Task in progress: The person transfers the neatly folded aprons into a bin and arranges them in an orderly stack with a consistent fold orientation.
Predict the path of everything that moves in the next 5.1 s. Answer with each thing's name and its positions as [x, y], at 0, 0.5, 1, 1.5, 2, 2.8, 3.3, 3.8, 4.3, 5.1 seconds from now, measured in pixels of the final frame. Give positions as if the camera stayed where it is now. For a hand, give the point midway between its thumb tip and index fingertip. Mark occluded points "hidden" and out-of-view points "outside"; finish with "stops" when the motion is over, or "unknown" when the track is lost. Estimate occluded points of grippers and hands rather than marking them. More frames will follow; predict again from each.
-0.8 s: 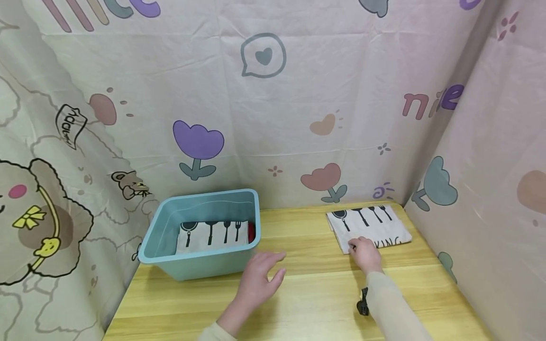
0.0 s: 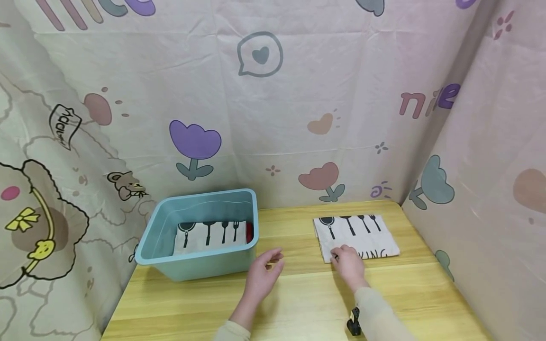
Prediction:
folded white apron with utensil print: [355, 237] [344, 244] [332, 250] [324, 254] [318, 257] stops
left hand: [278, 257] [276, 256] [270, 255] [268, 252] [268, 251] [268, 250] [272, 248] stops
right hand: [328, 259] [315, 265] [302, 273] [293, 278] [287, 282] [319, 257] [339, 248] [350, 245] stops

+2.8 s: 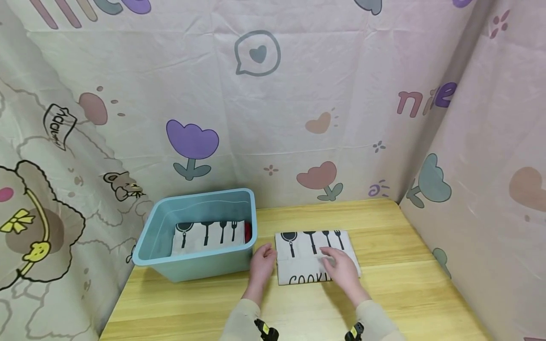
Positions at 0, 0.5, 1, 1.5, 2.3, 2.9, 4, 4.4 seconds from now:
right hand: [318, 256] [338, 247] [348, 243] [348, 245] [347, 246] [348, 248] [350, 247] [351, 242]

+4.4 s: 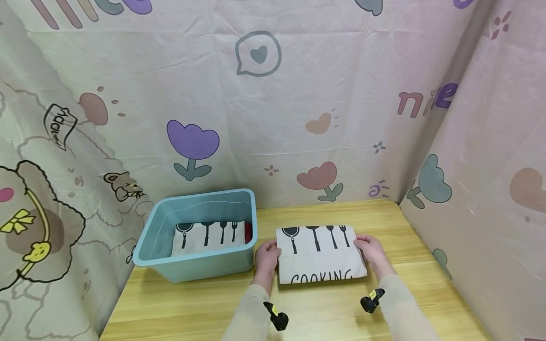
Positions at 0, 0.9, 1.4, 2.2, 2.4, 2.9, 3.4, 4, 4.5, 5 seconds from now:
folded white apron with utensil print: [320, 253] [325, 244] [329, 240] [332, 231] [329, 229] [322, 226] [314, 225] [302, 226] [290, 228] [277, 230]
left hand: [273, 247] [277, 238] [280, 233] [280, 221] [277, 218] [267, 215] [259, 214] [246, 215] [234, 217] [222, 220]
right hand: [351, 242] [359, 231] [364, 227] [369, 218] [367, 216] [362, 212] [354, 211] [341, 212] [329, 213] [318, 216]

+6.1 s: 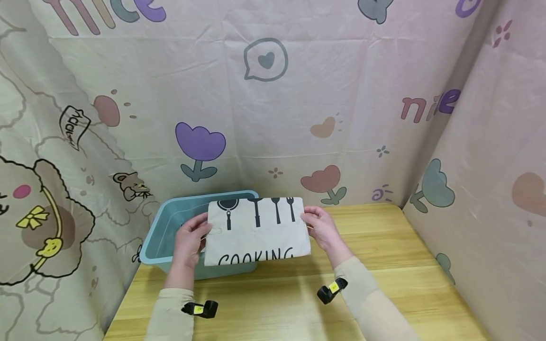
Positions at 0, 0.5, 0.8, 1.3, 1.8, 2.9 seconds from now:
folded white apron with utensil print: [257, 229] [248, 227] [241, 226] [231, 225] [221, 222] [206, 221]
left hand: [203, 220] [192, 217] [186, 216] [176, 216] [166, 213] [151, 211]
right hand: [296, 215] [287, 211] [282, 209] [271, 207] [260, 203] [245, 204]

